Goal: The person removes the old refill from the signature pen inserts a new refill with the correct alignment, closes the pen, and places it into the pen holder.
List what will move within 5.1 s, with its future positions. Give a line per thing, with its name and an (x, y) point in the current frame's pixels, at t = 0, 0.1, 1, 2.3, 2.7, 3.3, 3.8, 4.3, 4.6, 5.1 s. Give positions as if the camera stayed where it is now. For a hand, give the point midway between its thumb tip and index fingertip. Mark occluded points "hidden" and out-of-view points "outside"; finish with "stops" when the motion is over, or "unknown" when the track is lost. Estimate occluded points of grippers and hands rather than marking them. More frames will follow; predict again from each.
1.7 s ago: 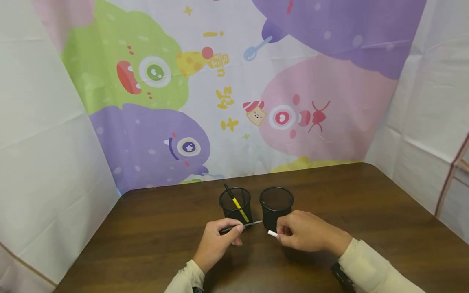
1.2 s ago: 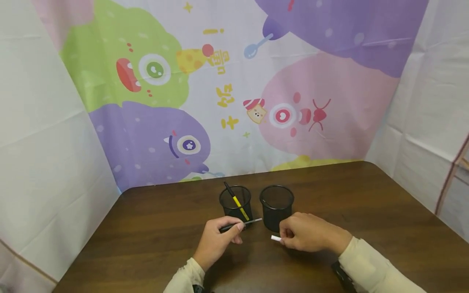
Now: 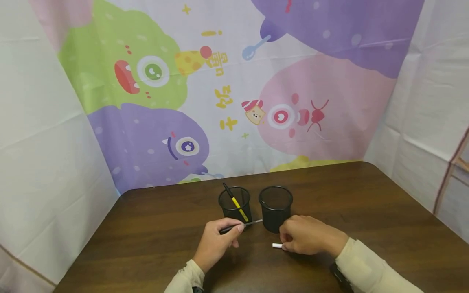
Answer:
thin pen refill: (252, 223) (252, 222) (257, 229) stops
right hand: (279, 242) (277, 241) (258, 227) (257, 231) (255, 230) (257, 229) (258, 229) (261, 228) (261, 228) (258, 230)

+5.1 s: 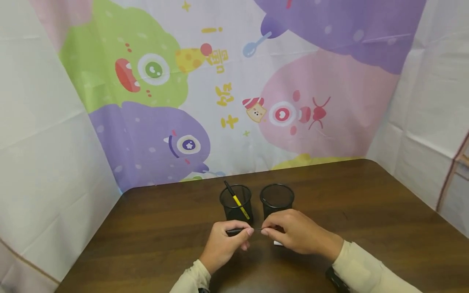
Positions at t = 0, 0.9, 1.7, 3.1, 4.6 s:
black pen grip section: (234, 232) (232, 230) (231, 228) (223, 225) (223, 224)
left hand: (250, 226) (247, 224) (245, 223) (237, 217) (237, 217)

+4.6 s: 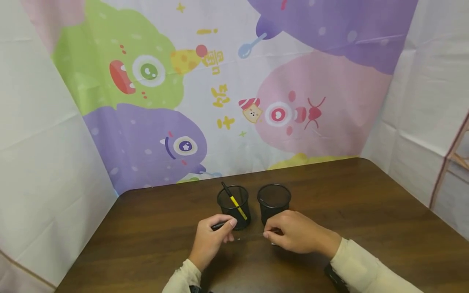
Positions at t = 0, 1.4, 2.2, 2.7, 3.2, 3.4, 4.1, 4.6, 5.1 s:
thin pen refill: (254, 237) (256, 244) (254, 246) stops
right hand: (262, 232) (260, 239) (261, 243) (261, 243) (261, 243) (262, 242) (258, 242) (257, 242) (257, 237)

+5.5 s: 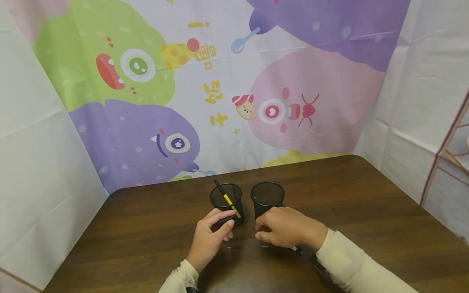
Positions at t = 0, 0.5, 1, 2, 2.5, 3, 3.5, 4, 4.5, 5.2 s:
right hand: (253, 232) (254, 225) (254, 213) (253, 188) (253, 191) (254, 196) (256, 198) (256, 199) (261, 195) (255, 195)

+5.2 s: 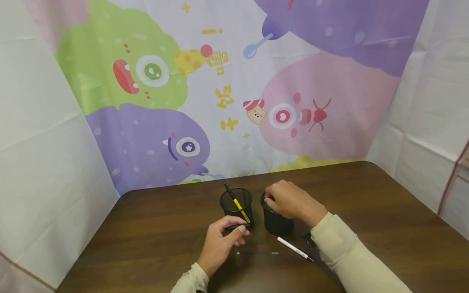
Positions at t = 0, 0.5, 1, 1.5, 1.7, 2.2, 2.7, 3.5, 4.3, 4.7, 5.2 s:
thin pen refill: hidden hidden hidden hidden hidden hidden (275, 203) (276, 194) (279, 184) (274, 189) (270, 198)
right hand: (265, 199) (264, 199) (264, 199) (264, 197) (264, 197) (264, 195) (266, 188) (270, 183) (276, 182) (271, 188) (268, 197)

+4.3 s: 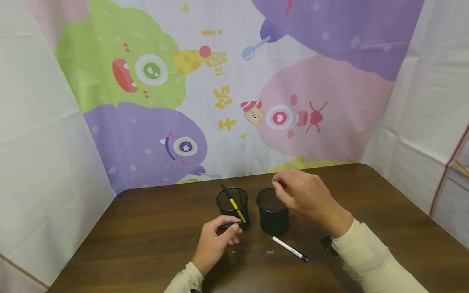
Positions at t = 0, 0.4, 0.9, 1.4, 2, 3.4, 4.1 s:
thin pen refill: (275, 183) (271, 189) (267, 198) (265, 201) (261, 205) (257, 210) (255, 211)
right hand: (272, 181) (268, 188) (264, 196) (264, 200) (258, 203) (258, 208) (256, 210)

